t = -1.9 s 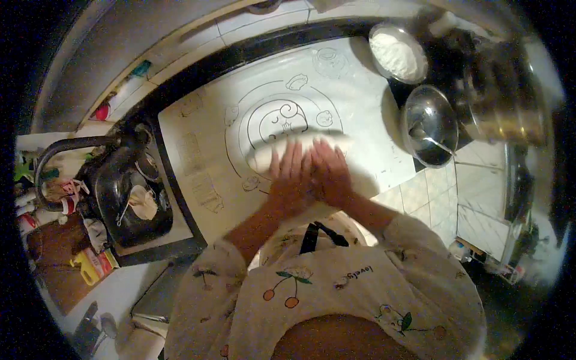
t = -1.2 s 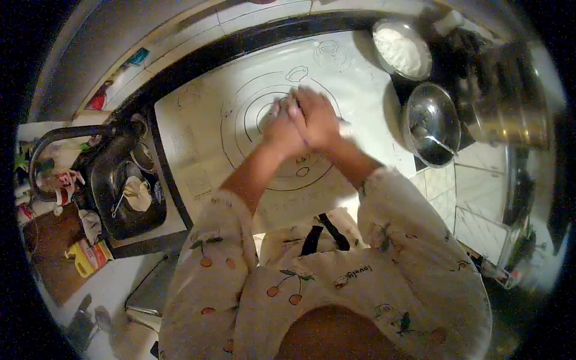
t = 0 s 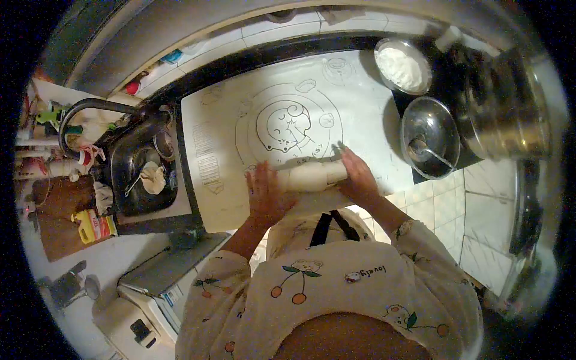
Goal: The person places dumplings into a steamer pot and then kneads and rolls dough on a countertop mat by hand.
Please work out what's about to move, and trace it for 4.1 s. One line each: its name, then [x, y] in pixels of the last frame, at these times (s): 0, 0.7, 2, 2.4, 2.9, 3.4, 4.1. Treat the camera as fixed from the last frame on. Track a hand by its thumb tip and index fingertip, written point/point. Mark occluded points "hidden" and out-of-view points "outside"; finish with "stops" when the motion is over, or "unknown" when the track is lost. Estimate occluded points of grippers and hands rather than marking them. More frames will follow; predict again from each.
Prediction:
white dough: [308, 177] [303, 157] [292, 164] [289, 150] [282, 148] [279, 149] [275, 151]
left hand: [301, 200]/[279, 169] [308, 173]/[306, 168] [299, 180]/[300, 171] [291, 169]/[294, 164] [284, 171]/[285, 166] [250, 135]/[255, 126] [277, 187]/[281, 170]
right hand: [340, 180]/[342, 155] [307, 124]/[312, 126] [289, 125]/[298, 130] [284, 100]/[295, 115] [277, 100]/[288, 108] [271, 101]/[283, 107] [264, 136]/[272, 143]

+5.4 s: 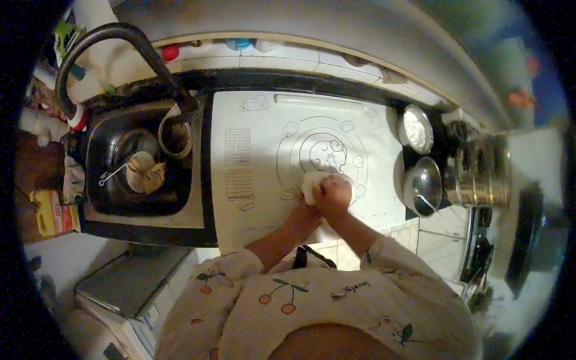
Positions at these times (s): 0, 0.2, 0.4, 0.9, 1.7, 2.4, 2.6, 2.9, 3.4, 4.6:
white dough: [320, 188] [314, 170] [318, 164] [322, 194] [327, 175] [326, 166] [335, 174] [314, 184] [307, 182] [319, 170]
left hand: [322, 219]/[328, 199] [324, 219]/[328, 193] [326, 217]/[328, 191] [314, 199]/[313, 177] [327, 155]/[321, 144] [332, 172]/[329, 145] [335, 180]/[329, 155] [321, 191]/[311, 187] [318, 195]/[305, 192] [321, 153]/[315, 147]
right hand: [319, 176]/[326, 182] [320, 151]/[324, 156] [317, 139]/[321, 140] [327, 173]/[327, 168] [334, 136]/[333, 145] [345, 141]/[341, 144] [352, 171]/[354, 167] [333, 158]/[328, 170] [323, 154]/[323, 157] [337, 146]/[335, 152]

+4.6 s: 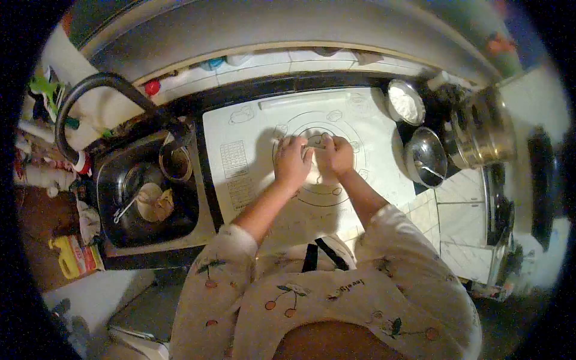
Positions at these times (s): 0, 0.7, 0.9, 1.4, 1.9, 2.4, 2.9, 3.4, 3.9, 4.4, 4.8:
white dough: [314, 164] [321, 174] [314, 179] [305, 157] [320, 164] [331, 176] [317, 144] [331, 168] [315, 144] [338, 172] [325, 139]
left hand: [311, 147]/[305, 143] [313, 195]/[311, 177] [311, 196]/[308, 178] [319, 176]/[292, 151] [322, 164]/[321, 155] [340, 187]/[331, 164] [316, 143]/[314, 131] [331, 176]/[329, 160] [330, 144]/[306, 138] [337, 175]/[335, 158] [334, 149]/[316, 148]
right hand: [327, 136]/[327, 143] [319, 153]/[321, 164] [317, 160]/[319, 165] [309, 136]/[309, 143] [327, 146]/[328, 148] [340, 147]/[335, 167] [321, 124]/[322, 125] [338, 146]/[337, 159] [337, 117]/[329, 127] [346, 152]/[339, 159] [332, 127]/[331, 126]

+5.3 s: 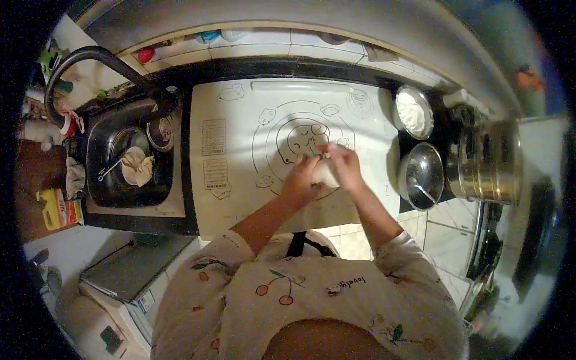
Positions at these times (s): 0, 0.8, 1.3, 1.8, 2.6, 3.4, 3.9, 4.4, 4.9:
white dough: [323, 172] [310, 161] [298, 151] [304, 183] [316, 172] [317, 149] [293, 165] [302, 173] [285, 182]
left hand: [322, 185]/[320, 158] [308, 167]/[300, 150] [302, 163]/[295, 145] [308, 183]/[312, 168] [316, 185]/[315, 158] [321, 157]/[300, 136] [292, 171]/[283, 153] [306, 182]/[290, 160] [285, 189]/[273, 166]
right hand: [326, 147]/[319, 149] [318, 131]/[321, 145] [299, 135]/[301, 135] [308, 173]/[310, 165] [322, 144]/[325, 147] [332, 114]/[322, 133] [286, 148]/[288, 144] [313, 148]/[304, 155] [380, 212]/[391, 215]

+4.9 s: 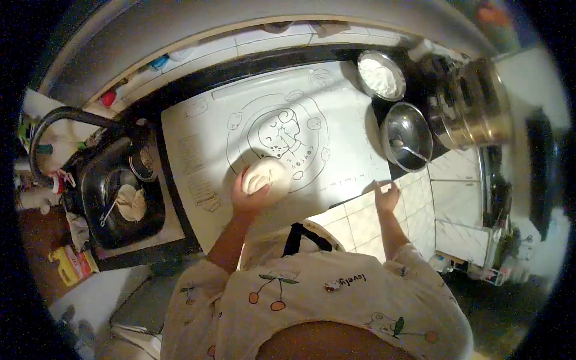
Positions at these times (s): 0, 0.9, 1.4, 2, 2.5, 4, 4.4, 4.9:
white dough: [266, 179] [249, 199] [288, 165] [287, 165] [285, 163] [265, 143] [278, 169] [262, 145]
left hand: [268, 186]/[251, 167] [252, 204]/[233, 187] [288, 170]/[276, 147] [219, 245]/[204, 245] [273, 208]/[274, 189] [292, 198]/[278, 161] [299, 208]/[291, 183] [283, 172]/[274, 159]
right hand: [374, 184]/[386, 184] [384, 177]/[397, 178] [290, 152]/[290, 142] [288, 151]/[295, 145] [278, 128]/[286, 136] [262, 98]/[271, 104] [262, 171]/[271, 172] [259, 111]/[261, 115]

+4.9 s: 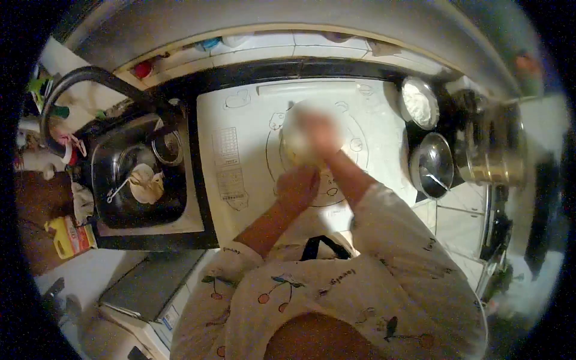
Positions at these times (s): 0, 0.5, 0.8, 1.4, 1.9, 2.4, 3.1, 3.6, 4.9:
white dough: [304, 151] [318, 142] [323, 136] [322, 134] [324, 169] [319, 123] [316, 150] [322, 187] [320, 138]
left hand: [322, 182]/[314, 167] [312, 132]/[307, 125] [316, 129]/[310, 122] [323, 132]/[318, 123] [325, 164]/[319, 155] [331, 126]/[327, 98] [330, 151]/[325, 120] [319, 231]/[318, 201] [312, 122]/[306, 103]
right hand: [307, 117]/[307, 121] [325, 128]/[327, 132] [327, 125]/[330, 126] [329, 117]/[330, 119] [329, 156]/[331, 154] [324, 106]/[327, 108] [317, 140]/[322, 120] [327, 217]/[330, 197] [330, 115]/[332, 110]

